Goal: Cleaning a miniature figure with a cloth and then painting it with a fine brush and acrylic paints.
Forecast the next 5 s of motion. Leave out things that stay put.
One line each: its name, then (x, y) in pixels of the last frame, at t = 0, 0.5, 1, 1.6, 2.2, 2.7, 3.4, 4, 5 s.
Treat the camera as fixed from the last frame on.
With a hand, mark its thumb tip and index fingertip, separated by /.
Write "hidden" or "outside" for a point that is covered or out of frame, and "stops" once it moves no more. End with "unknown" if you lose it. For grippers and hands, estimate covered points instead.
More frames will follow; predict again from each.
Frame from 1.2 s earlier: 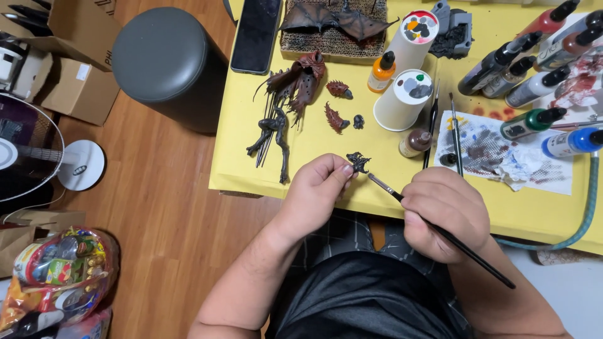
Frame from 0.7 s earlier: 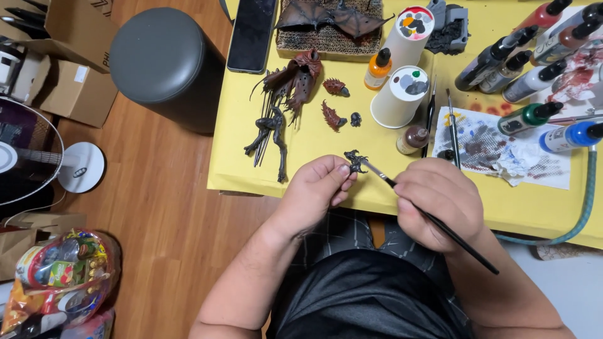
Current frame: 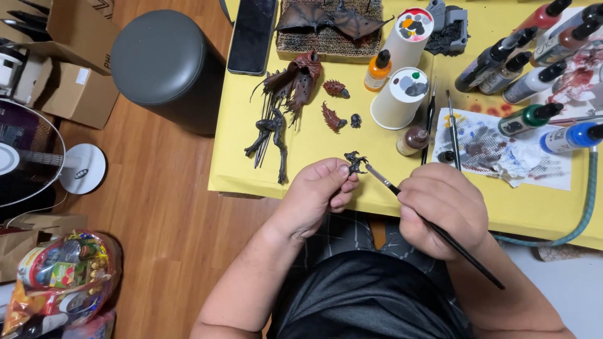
long black paintbrush: (434, 226) (447, 207) (496, 183) (499, 177) (479, 75) (492, 152) (500, 149) (496, 157) (493, 169)
small dark miniature claw: (356, 165) (356, 167) (366, 180) (376, 190) (362, 172) (374, 189) (373, 196) (367, 193) (361, 174)
left hand: (346, 168)/(356, 177) (348, 170)/(358, 179) (350, 181)/(357, 183) (356, 186)/(364, 187) (345, 175)/(352, 171) (353, 184)/(362, 186) (353, 190)/(362, 192) (354, 187)/(361, 194) (356, 178)/(358, 182)
right hand: (400, 206)/(398, 198) (412, 189)/(404, 187) (452, 175)/(441, 174) (455, 171)/(445, 168) (447, 69)/(439, 75) (462, 158)/(451, 155) (458, 157)/(446, 157) (457, 164)/(444, 164) (451, 170)/(439, 166)

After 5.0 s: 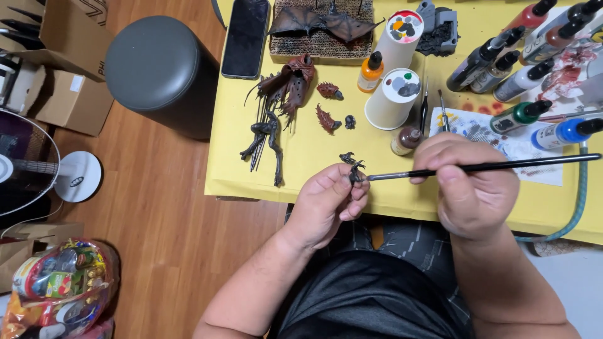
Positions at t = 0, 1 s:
long black paintbrush: (483, 167) (429, 224)
right hand: (443, 169)/(431, 165) (396, 204)/(394, 194)

